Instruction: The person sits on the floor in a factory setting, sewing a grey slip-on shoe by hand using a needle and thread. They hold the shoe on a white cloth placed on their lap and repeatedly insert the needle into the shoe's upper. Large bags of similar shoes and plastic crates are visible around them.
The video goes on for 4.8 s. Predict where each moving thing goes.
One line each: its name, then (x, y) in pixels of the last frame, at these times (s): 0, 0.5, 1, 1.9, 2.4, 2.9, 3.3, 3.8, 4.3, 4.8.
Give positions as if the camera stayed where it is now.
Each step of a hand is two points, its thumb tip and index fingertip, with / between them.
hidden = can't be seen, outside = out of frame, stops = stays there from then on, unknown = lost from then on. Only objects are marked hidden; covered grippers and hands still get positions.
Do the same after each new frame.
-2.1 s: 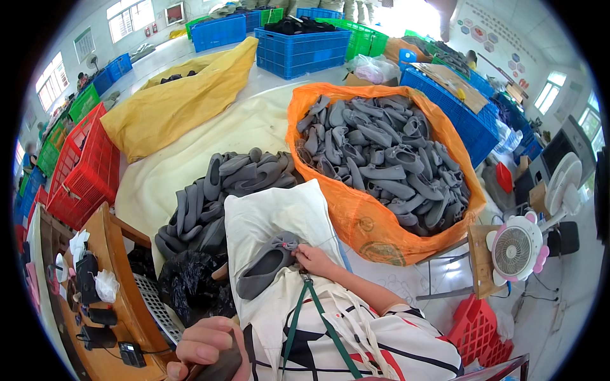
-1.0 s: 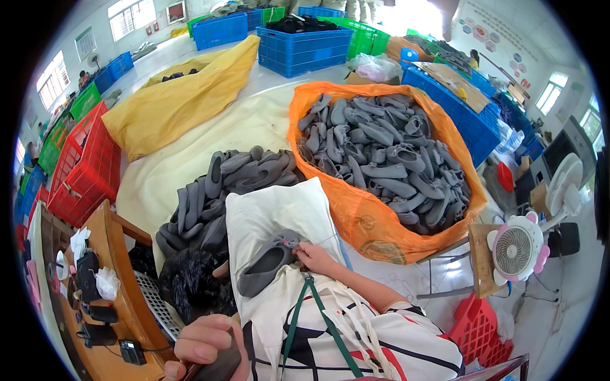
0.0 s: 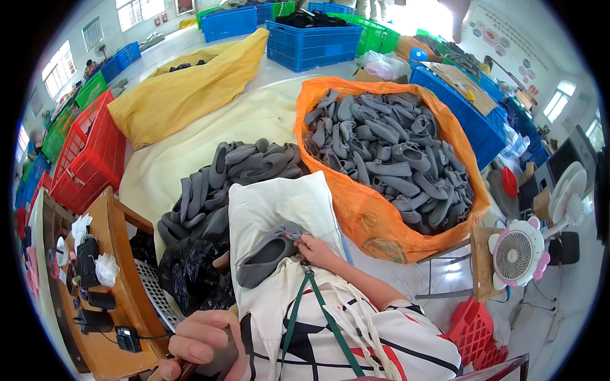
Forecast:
dark mobile phone: (217, 360) (220, 354) (222, 354) (222, 351) (221, 352) (221, 354) (216, 365) (205, 373) (204, 376) (223, 356)
left hand: (232, 376)/(192, 345) (240, 371)/(206, 327) (249, 374)/(209, 334) (247, 338)/(182, 356) (245, 337)/(174, 356) outside/(178, 349) outside/(180, 362) outside/(173, 365) outside/(169, 366) outside/(170, 360)

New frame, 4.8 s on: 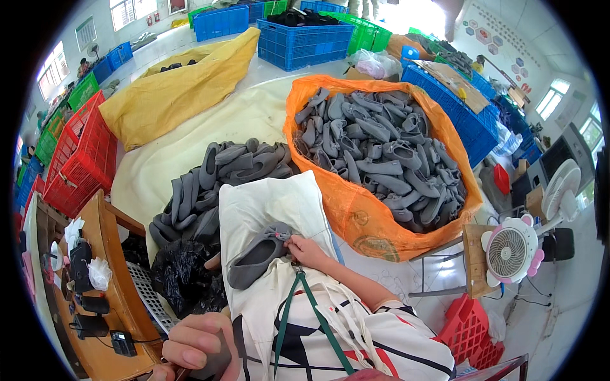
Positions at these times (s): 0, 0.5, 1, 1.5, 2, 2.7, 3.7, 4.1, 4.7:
dark mobile phone: (213, 362) (213, 370) (213, 360) (216, 363) (213, 363) (212, 351) (227, 343) (220, 346) (199, 365)
needle and thread: (287, 241) (287, 242) (285, 242) (285, 243) (286, 242) (286, 241) (285, 241) (309, 244) (352, 246)
left hand: outside/(160, 367) outside/(168, 373) outside/(161, 364) (226, 380)/(185, 356) (229, 380)/(190, 355) (247, 337)/(206, 300) (263, 353)/(225, 310) (253, 358)/(210, 324) outside/(176, 358)
right hand: (290, 245)/(288, 246) (290, 246)/(288, 247) (288, 246)/(286, 247) (288, 246)/(287, 247) (289, 245)/(288, 246) (288, 245)/(286, 247) (289, 246)/(286, 246) (313, 248)/(311, 246) (359, 249)/(360, 251)

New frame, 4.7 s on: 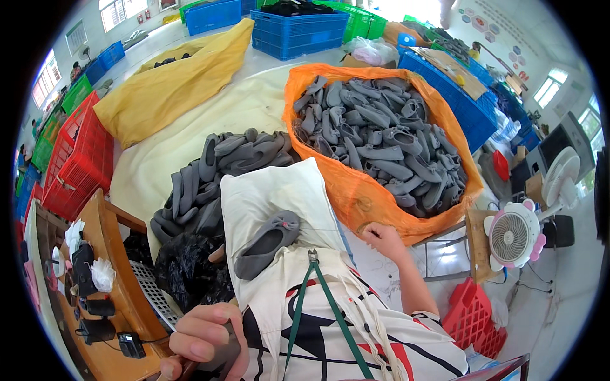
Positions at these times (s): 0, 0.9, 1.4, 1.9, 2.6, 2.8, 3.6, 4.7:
dark mobile phone: (217, 361) outside (188, 380) (182, 374) (196, 366) (202, 363) (210, 358) (241, 333)
needle and thread: (359, 231) (399, 225) (392, 204) (371, 219) (303, 232) stops
left hand: outside/(193, 356) outside/(171, 377) outside/(164, 370) outside/(159, 360) outside/(179, 337) (227, 371)/(190, 330) (254, 355)/(189, 330) (216, 345)/(214, 312)
right hand: (366, 235)/(367, 236) (403, 223)/(402, 227) (404, 202)/(398, 205) (379, 214)/(378, 212) (306, 233)/(308, 239) (304, 235)/(305, 239) stops

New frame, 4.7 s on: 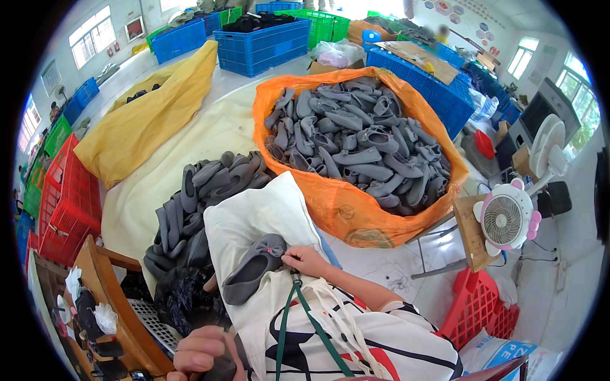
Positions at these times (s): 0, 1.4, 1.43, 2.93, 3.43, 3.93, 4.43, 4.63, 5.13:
dark mobile phone: (221, 368) (220, 370) (219, 370) (216, 380) (216, 379) (222, 373) (223, 372) (223, 376) (221, 377)
needle and thread: (283, 255) (282, 258) (282, 258) (282, 255) (282, 254) (282, 254) (282, 254) (281, 254) (322, 235)
left hand: (203, 379)/(194, 352) outside outside/(173, 377) outside (243, 371)/(192, 377) (189, 362)/(188, 341) (174, 360)/(180, 346) outside/(197, 360) outside/(193, 364)
right hand: (285, 260)/(288, 261) (282, 262)/(289, 265) (282, 262)/(289, 265) (283, 259)/(286, 260) (284, 259)/(287, 260) (283, 259)/(287, 261) (283, 259)/(287, 261) (283, 258)/(287, 260) (328, 231)/(325, 235)

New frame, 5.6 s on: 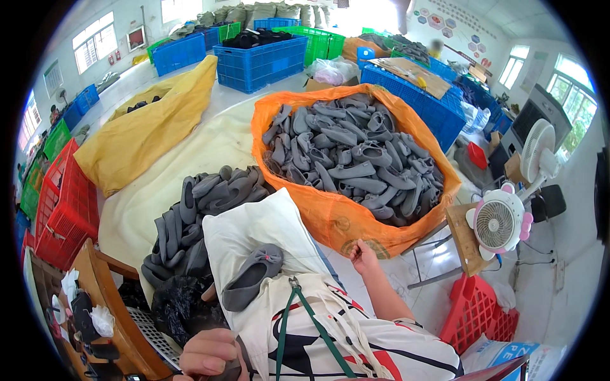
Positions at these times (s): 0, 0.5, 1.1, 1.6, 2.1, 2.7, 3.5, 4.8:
dark mobile phone: (229, 371) (229, 370) (231, 369) (233, 354) (224, 376) outside (206, 378) (223, 380)
needle and thread: (352, 247) (340, 249) (290, 249) (283, 258) (285, 259) (291, 250) (269, 251) (297, 256)
left hand: outside/(200, 369) (250, 377)/(186, 378) outside/(199, 370) outside/(180, 364) outside/(198, 365) outside outside/(166, 363) outside/(191, 376)
right hand: (360, 239)/(356, 243) (348, 241)/(347, 243) (292, 252)/(290, 247) (286, 259)/(285, 261) (288, 259)/(288, 261) (291, 252)/(292, 254) (277, 252)/(278, 252) (280, 279)/(281, 279)

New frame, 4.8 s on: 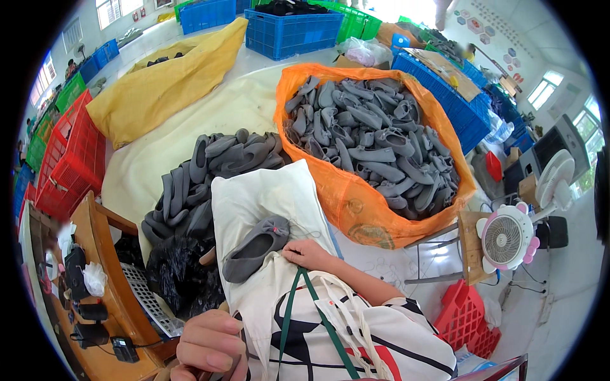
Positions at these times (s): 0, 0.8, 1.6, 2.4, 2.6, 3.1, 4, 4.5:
dark mobile phone: (223, 371) (225, 369) (225, 369) (234, 365) (237, 362) (228, 361) stops
left hand: outside/(189, 367) outside/(198, 370) outside/(208, 367) (258, 363)/(213, 360) (261, 358)/(215, 362) (219, 379)/(194, 341) (259, 376)/(219, 334) (261, 349)/(225, 317)
right hand: (286, 255)/(287, 255) (285, 254)/(286, 254) (286, 254)/(287, 254) (285, 254)/(285, 254) (287, 251)/(287, 251) (482, 326)/(450, 318) (497, 352)/(481, 369) (493, 349)/(476, 366)

